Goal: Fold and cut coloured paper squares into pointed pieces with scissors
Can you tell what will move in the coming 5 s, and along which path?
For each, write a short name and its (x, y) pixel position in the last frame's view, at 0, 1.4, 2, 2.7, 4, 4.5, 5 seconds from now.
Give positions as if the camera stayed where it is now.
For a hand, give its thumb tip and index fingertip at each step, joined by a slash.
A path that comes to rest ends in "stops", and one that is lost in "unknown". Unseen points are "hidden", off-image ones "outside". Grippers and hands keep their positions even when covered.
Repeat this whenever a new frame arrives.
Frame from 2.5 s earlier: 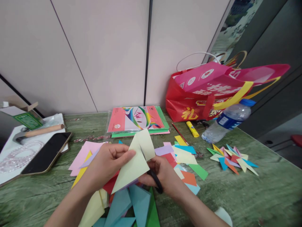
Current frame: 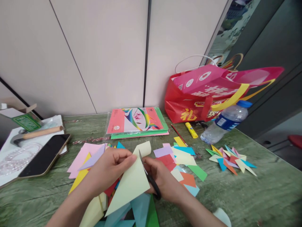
black-handled scissors: (149, 177) (151, 178) (152, 180) (153, 157) (147, 149) hidden hidden
pale yellow folded paper triangle: (131, 183) (132, 185) (134, 186) (129, 159) (109, 164) stops
pale yellow paper offcut strip: hidden hidden hidden (165, 194) (165, 194) (165, 194) (160, 187)
purple paper offcut strip: hidden hidden hidden (180, 200) (180, 200) (180, 200) (171, 205)
left hand: (139, 157)/(128, 173) (138, 155)/(124, 171) (140, 157)/(126, 170) (129, 149)/(124, 162) (152, 175)/(157, 162) (155, 180)/(159, 169) (149, 177)/(159, 163)
right hand: (135, 201)/(135, 172) (135, 188)/(141, 178) (134, 182)/(142, 175) (144, 160)/(147, 151) (150, 149)/(147, 144) (162, 196)/(156, 157) (160, 179)/(162, 167)

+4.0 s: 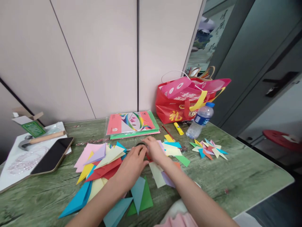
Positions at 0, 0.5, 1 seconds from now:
purple paper offcut strip: (168, 180) (168, 180) (162, 186)
right hand: (144, 145)/(142, 141) (156, 182)/(150, 152) (153, 168)/(154, 159)

